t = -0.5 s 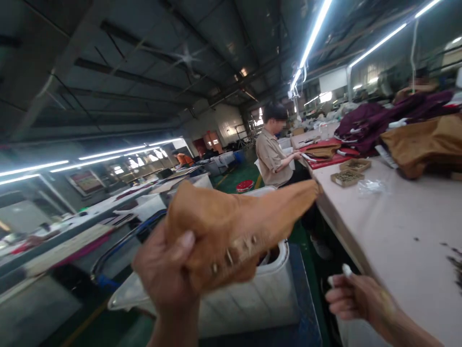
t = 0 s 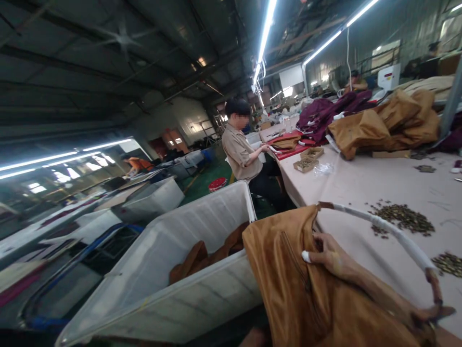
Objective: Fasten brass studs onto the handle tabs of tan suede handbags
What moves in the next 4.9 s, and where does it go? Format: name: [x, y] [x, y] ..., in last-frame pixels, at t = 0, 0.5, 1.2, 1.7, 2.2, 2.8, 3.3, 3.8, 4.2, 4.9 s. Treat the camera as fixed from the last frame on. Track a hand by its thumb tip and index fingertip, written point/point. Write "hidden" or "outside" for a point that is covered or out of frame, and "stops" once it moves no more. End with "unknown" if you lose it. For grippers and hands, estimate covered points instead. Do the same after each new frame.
tan suede handbag: [307, 284] [289, 293] [311, 290] [290, 289] outside [330, 333] [331, 334] [330, 318] [321, 324] [323, 339]
right hand: [306, 261]/[296, 245] [309, 299]/[311, 289] [355, 211]/[324, 227] [338, 231]/[326, 220] unknown

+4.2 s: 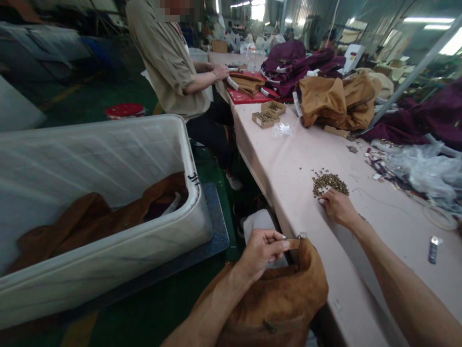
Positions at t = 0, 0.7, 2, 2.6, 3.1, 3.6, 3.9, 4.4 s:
tan suede handbag: [271, 301] [270, 313] [274, 316] [272, 313] [275, 292] [269, 291] [267, 299] [263, 305]
small brass stud: hidden [291, 243] [293, 247] [298, 243] [304, 238] hidden hidden hidden
left hand: [292, 244]/[288, 245] [291, 253]/[290, 248] [295, 258]/[293, 254] [293, 252]/[294, 246] [304, 246]/[299, 245] [296, 243]/[296, 240] [295, 249]/[294, 242] [293, 250]/[294, 246]
right hand: [326, 201]/[322, 202] [303, 251]/[294, 250] [300, 253]/[297, 251] [307, 253]/[302, 256] [319, 250]/[315, 246] [349, 222]/[346, 221] [351, 225]/[349, 225] [300, 249]/[294, 248]

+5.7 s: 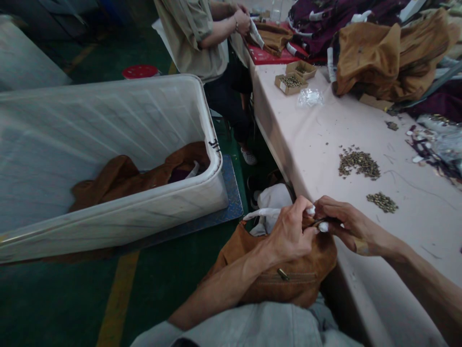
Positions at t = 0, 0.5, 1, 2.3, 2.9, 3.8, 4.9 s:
tan suede handbag: [282, 270] [282, 270] [285, 269] [292, 271] [304, 279] [328, 306] [310, 246]
left hand: [317, 230]/[312, 217] [323, 231]/[314, 217] [323, 230]/[312, 214] [310, 234]/[313, 210] [295, 196]/[299, 199] [311, 253]/[310, 245] [312, 235]/[303, 239]
right hand: [325, 226]/[322, 229] [326, 226]/[323, 228] [333, 228]/[322, 221] [343, 231]/[336, 220] [386, 250]/[382, 220] [393, 241]/[392, 246] [341, 179]/[341, 181]

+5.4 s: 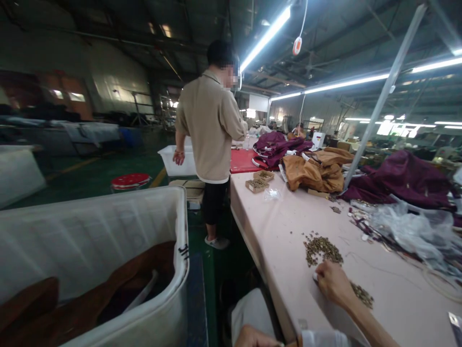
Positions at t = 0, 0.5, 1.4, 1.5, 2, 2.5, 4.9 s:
right hand: [321, 277]/[323, 286] [326, 287]/[321, 287] outside outside outside outside unknown

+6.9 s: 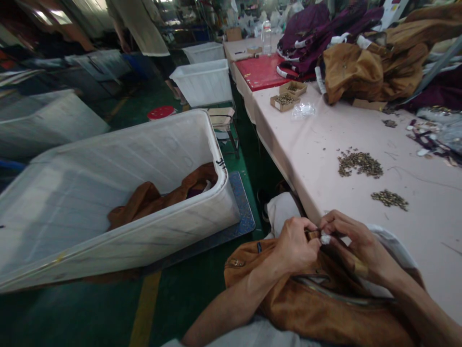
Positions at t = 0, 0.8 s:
tan suede handbag: [318, 299] [324, 306]

